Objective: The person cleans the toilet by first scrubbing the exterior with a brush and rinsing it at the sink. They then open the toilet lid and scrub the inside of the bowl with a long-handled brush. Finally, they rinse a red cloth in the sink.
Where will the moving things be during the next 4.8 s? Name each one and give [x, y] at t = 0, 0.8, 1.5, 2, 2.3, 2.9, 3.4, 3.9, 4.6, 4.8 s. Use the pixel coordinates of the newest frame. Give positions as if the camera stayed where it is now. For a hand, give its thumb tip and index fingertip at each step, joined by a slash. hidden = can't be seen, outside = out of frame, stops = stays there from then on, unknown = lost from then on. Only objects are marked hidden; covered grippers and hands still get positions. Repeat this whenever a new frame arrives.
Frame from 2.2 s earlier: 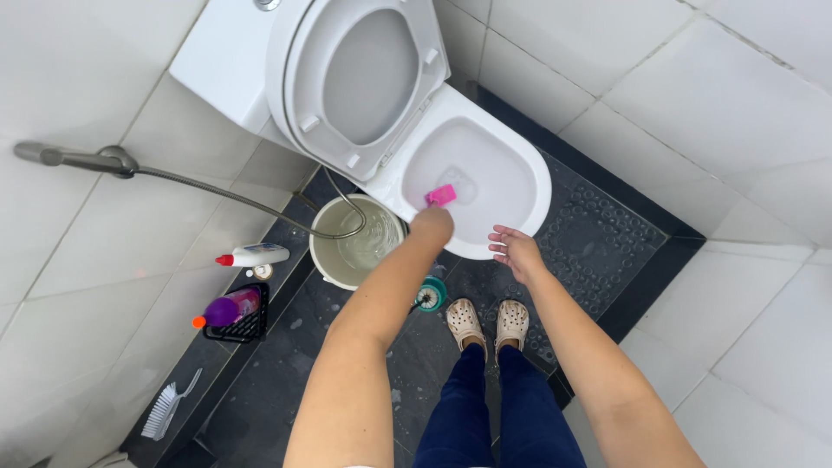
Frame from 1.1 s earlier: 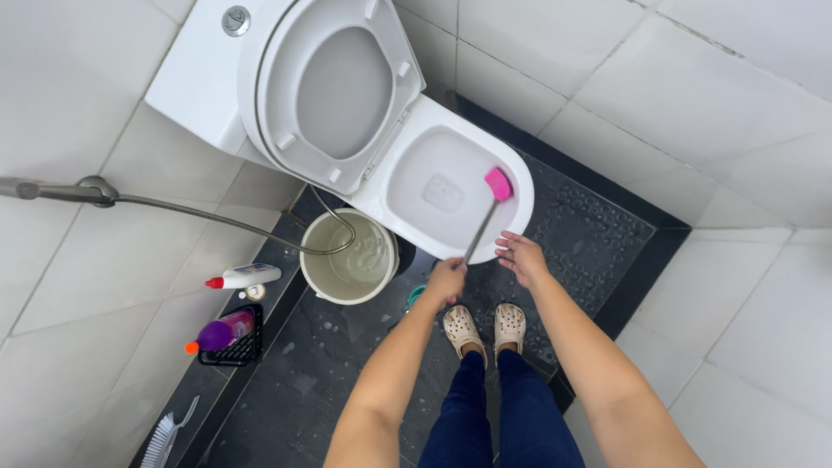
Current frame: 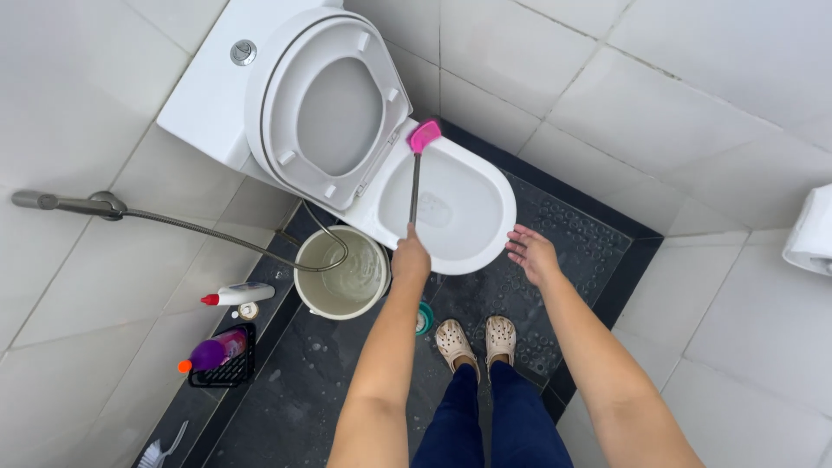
pink long-handled toilet brush: [416, 182] [499, 265] [460, 334] [390, 320] [371, 312] [367, 254] [402, 192] [412, 178] [406, 181] [447, 188]
left hand: [416, 245]/[407, 223] [471, 299]/[469, 295] [419, 407]/[425, 376] [373, 383]/[372, 357] [348, 373]/[346, 343] [358, 312]/[359, 300] [400, 257]/[394, 241] [416, 242]/[407, 225] [414, 242]/[403, 226] [437, 244]/[434, 233]
right hand: [521, 235]/[514, 227] [561, 283]/[552, 270] [542, 363]/[533, 348] [479, 356]/[472, 341] [438, 332]/[433, 317] [424, 281]/[419, 270] [455, 210]/[447, 204] [459, 199]/[450, 194] [476, 211]/[468, 204] [484, 214]/[477, 205]

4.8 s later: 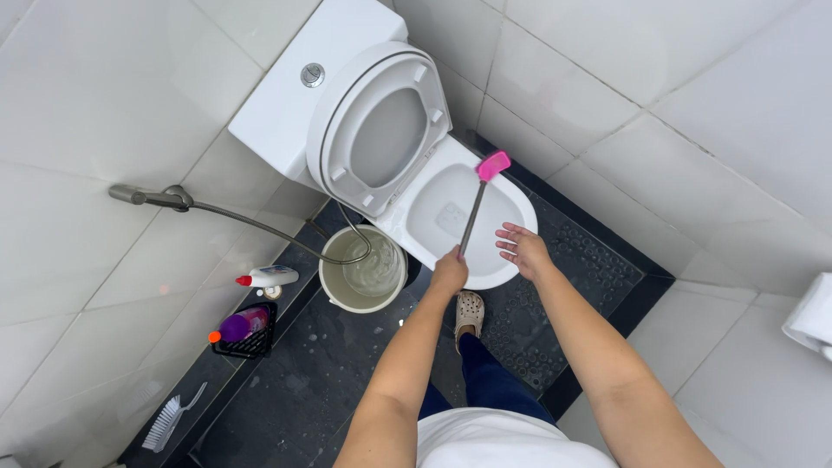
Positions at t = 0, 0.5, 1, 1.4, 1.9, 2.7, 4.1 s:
pink long-handled toilet brush: [477, 204] [464, 208] [489, 272] [463, 291] [501, 255] [491, 240] [447, 252]
left hand: [461, 256]/[459, 244] [463, 262]/[456, 247] [464, 320]/[465, 303] [428, 323]/[427, 311] [490, 299]/[489, 290] [494, 282]/[497, 282] [436, 266]/[437, 264]
right hand: [509, 234]/[503, 224] [545, 278]/[538, 268] [523, 325]/[518, 313] [502, 330]/[498, 316] [510, 303]/[504, 294] [506, 271]/[498, 263] [485, 309]/[482, 296]

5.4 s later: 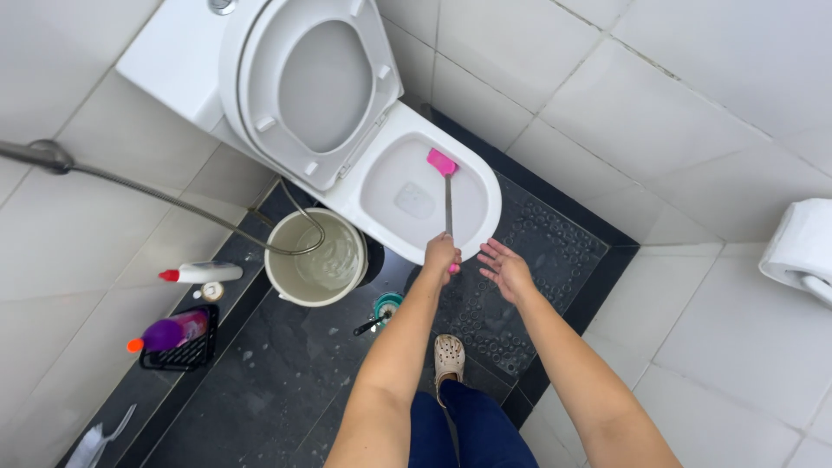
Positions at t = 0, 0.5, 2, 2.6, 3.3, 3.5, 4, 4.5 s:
pink long-handled toilet brush: [449, 205] [453, 246] [258, 385] [284, 306] [271, 283] [272, 284] [245, 306] [236, 285]
left hand: [448, 237]/[452, 233] [434, 294]/[435, 287] [217, 428]/[207, 420] [250, 317]/[244, 312] [227, 288]/[226, 288] [228, 291]/[224, 289] [206, 353]/[204, 345] outside
right hand: [494, 253]/[488, 240] [472, 266]/[465, 256] [248, 400]/[241, 395] [263, 313]/[259, 304] [244, 295]/[236, 278] [250, 299]/[241, 284] [226, 353]/[221, 344] [177, 460]/[174, 447]

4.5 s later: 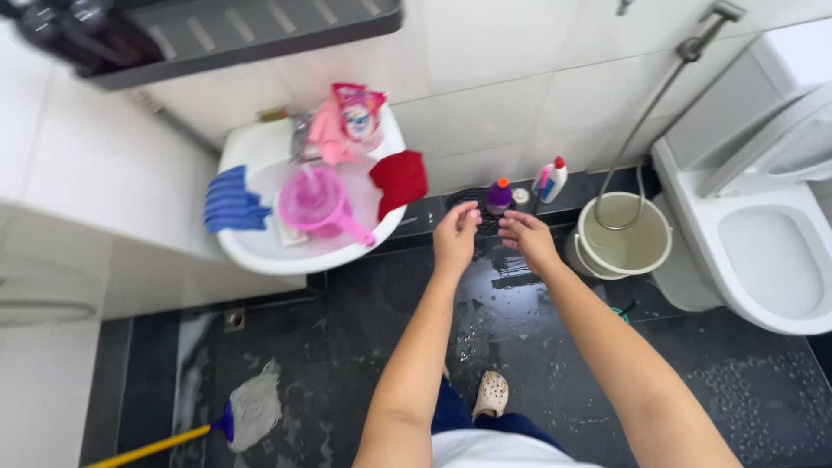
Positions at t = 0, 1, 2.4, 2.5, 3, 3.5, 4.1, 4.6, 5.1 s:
red cloth: [399, 179] [399, 179] [399, 179] [399, 179] [404, 118] [408, 135] [324, 152] [341, 162] [337, 166]
pink plastic water dipper: [315, 202] [315, 202] [337, 160] [336, 159] [314, 150] [315, 158] stops
left hand: [474, 213]/[474, 204] [324, 187]/[328, 181] [341, 155]/[343, 150] [343, 158]/[346, 150] [348, 172]/[354, 177] [350, 167]/[353, 164] [302, 139]/[301, 133] [341, 178]/[349, 161] [338, 142]/[342, 144]
right hand: [510, 220]/[505, 213] [355, 181]/[355, 172] [366, 191]/[363, 177] [367, 194]/[367, 196] [383, 140]/[390, 134] [423, 140]/[421, 126] [358, 139]/[354, 136] [359, 182]/[359, 174] [359, 160]/[360, 154]

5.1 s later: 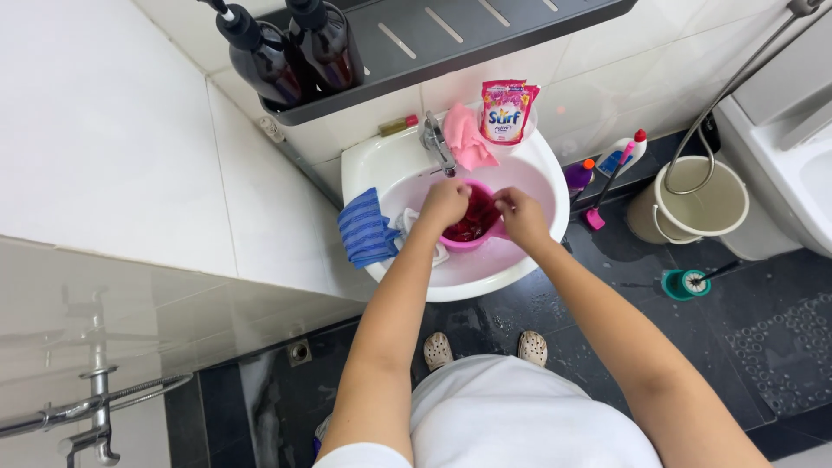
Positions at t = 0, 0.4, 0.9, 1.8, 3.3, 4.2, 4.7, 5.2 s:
red cloth: [473, 214] [466, 185] [470, 222] [519, 167] [548, 173] [552, 168] [456, 161] [351, 177]
pink plastic water dipper: [469, 221] [469, 221] [469, 221] [469, 221] [469, 221] [469, 221] [469, 221] [453, 210]
small white hand scrub brush: [412, 226] [412, 226] [412, 226] [412, 226] [412, 226] [412, 226] [412, 226] [420, 242]
left hand: [467, 186]/[468, 187] [452, 139]/[459, 147] [459, 208]/[465, 208] [473, 191]/[468, 183] [526, 167]/[517, 165] [509, 159]/[516, 170] [462, 168]/[438, 157] [410, 204]/[405, 208]
right hand: [495, 205]/[495, 198] [491, 181]/[488, 170] [473, 215]/[473, 207] [558, 138]/[550, 133] [533, 171]/[520, 171] [531, 177]/[522, 183] [490, 156]/[470, 160] [471, 224]/[479, 211]

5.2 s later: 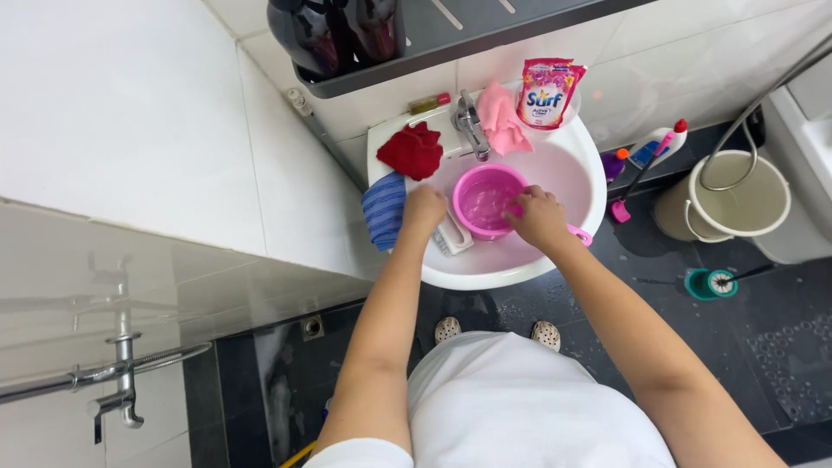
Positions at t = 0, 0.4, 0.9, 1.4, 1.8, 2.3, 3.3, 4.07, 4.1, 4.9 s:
red cloth: [411, 151] [411, 151] [411, 151] [424, 180] [395, 160] [504, 212] [689, 205] [732, 159] [731, 157] [760, 117]
small white hand scrub brush: [450, 231] [452, 239] [436, 217] [447, 248] [447, 234] [461, 230] [495, 223] stops
left hand: [440, 192]/[435, 197] [449, 208]/[446, 212] [426, 197]/[418, 188] [452, 231]/[455, 223] [458, 230]/[462, 217] [481, 199]/[456, 176] [564, 170]/[543, 152] [563, 155]/[574, 167] [562, 156]/[573, 167] [565, 149]/[553, 138]
right hand: [506, 215]/[514, 200] [521, 231]/[538, 204] [490, 226]/[488, 214] [453, 202]/[450, 192] [462, 166]/[469, 163] [521, 148]/[514, 147] [583, 169]/[560, 175] [595, 166]/[580, 179] [594, 167]/[580, 178] [610, 142]/[608, 136]

